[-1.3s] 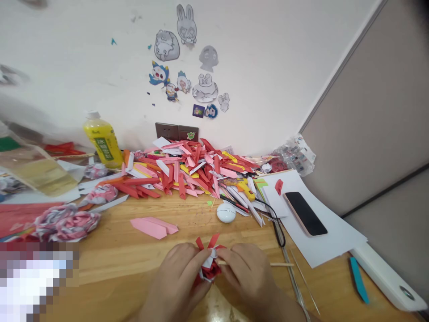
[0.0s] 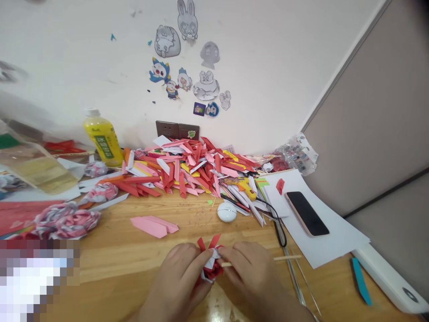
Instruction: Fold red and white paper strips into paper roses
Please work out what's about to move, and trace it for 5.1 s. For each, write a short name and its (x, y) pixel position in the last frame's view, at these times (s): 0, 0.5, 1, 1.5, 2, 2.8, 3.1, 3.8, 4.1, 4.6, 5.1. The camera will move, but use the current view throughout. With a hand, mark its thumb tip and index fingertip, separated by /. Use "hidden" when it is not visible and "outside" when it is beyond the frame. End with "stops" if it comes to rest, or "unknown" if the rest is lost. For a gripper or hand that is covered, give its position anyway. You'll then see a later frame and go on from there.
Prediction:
red and white paper rose: (212, 265) (211, 266) (210, 264) (202, 251) (212, 256) (205, 261) (207, 263) (214, 261) (204, 251) (201, 252) (216, 265)
wooden stick: (261, 260) (256, 260) (257, 256) (259, 255) (259, 255) (264, 254) (264, 255) (265, 249) (264, 252) (259, 263) (263, 251)
left hand: (208, 266)/(215, 254) (210, 269)/(216, 256) (213, 268)/(216, 253) (210, 258)/(204, 241) (211, 266)/(214, 245) (213, 268)/(203, 262) (210, 279)/(208, 244) (213, 282)/(219, 249) (209, 262)/(207, 246) (202, 255)/(197, 244) (209, 274)/(222, 247)
right hand: (225, 260)/(218, 258) (224, 261)/(219, 264) (221, 257)/(218, 261) (227, 248)/(221, 248) (222, 251)/(213, 251) (226, 243)/(221, 246) (224, 240)/(223, 250) (227, 235)/(224, 241) (226, 242)/(220, 232) (220, 256)/(217, 231) (226, 245)/(215, 236)

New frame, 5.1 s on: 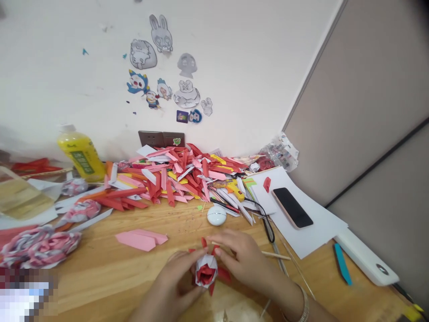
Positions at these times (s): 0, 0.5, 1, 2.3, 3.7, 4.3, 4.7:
wooden stick: (251, 250) (251, 251) (249, 253) (250, 259) stops
left hand: (201, 281)/(211, 252) (196, 276)/(207, 251) (198, 269)/(205, 250) stops
right hand: (215, 250)/(204, 242) (214, 254)/(199, 250) (209, 260)/(204, 264) (207, 261)/(206, 270) (215, 260)/(213, 271) (212, 262)/(210, 268) (213, 261)/(208, 264)

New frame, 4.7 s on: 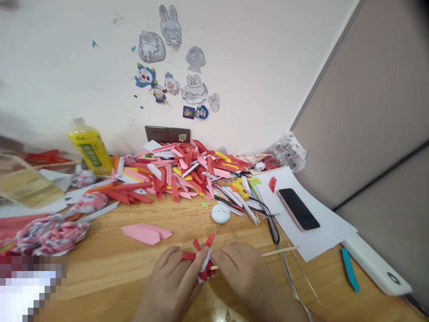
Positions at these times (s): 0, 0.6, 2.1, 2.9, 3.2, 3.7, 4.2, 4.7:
red and white paper rose: (206, 264) (207, 267) (207, 266) (207, 267) (207, 267) (205, 262) (198, 253) (202, 255)
left hand: (201, 266)/(209, 250) (203, 269)/(210, 255) (200, 267)/(210, 255) (199, 268)/(211, 255) (199, 267)/(211, 256) (203, 265)/(208, 247) (200, 259)/(200, 240) (204, 267)/(200, 245)
right hand: (218, 259)/(212, 262) (210, 267)/(215, 269) (215, 259)/(214, 263) (217, 260)/(215, 263) (217, 260)/(212, 258) (225, 261)/(208, 259) (220, 255)/(209, 249) (222, 247)/(211, 251)

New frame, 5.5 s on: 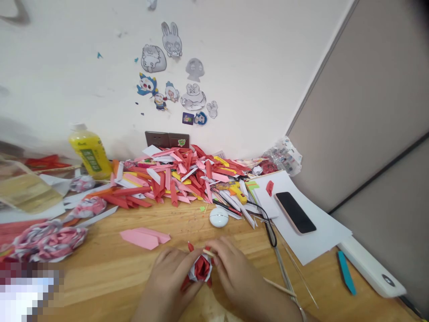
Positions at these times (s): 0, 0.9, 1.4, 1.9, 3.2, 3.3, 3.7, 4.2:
wooden stick: (249, 273) (253, 280) (256, 273) (255, 277) (254, 283) (254, 283) (251, 286) (252, 287)
right hand: (214, 257)/(202, 253) (214, 260)/(209, 270) (211, 262)/(209, 272) (214, 265)/(212, 276) (212, 265)/(210, 270) (212, 269)/(210, 273) (213, 264)/(210, 270) (213, 262)/(210, 269)

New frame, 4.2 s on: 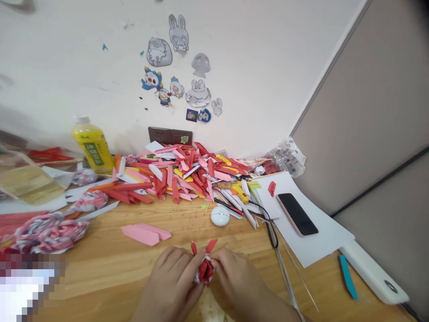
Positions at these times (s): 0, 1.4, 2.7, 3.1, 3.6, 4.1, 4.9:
red and white paper rose: (204, 268) (204, 266) (203, 265) (204, 235) (189, 252) (202, 272) (201, 271)
wooden stick: (253, 288) (252, 273) (258, 258) (256, 257) (239, 271) (248, 261) (252, 267)
left hand: (200, 267)/(208, 257) (199, 266)/(207, 256) (205, 272)/(206, 251) (199, 255)/(188, 229) (198, 256)/(192, 235) (204, 273)/(210, 250) (205, 272)/(208, 255)
right hand: (215, 261)/(210, 267) (216, 263)/(208, 259) (222, 243)/(220, 246) (228, 252)/(227, 257) (206, 284)/(206, 284) (217, 260)/(211, 267) (211, 263)/(208, 272)

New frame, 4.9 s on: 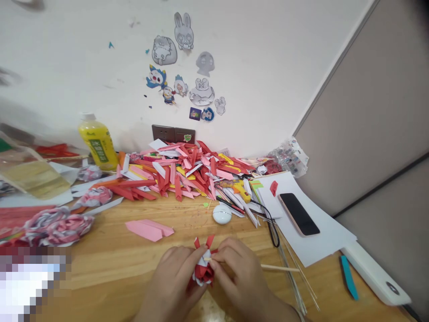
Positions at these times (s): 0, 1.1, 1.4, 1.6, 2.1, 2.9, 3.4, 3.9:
wooden stick: (254, 264) (256, 274) (257, 275) (256, 271) (258, 272) (260, 274) (253, 265) (251, 268)

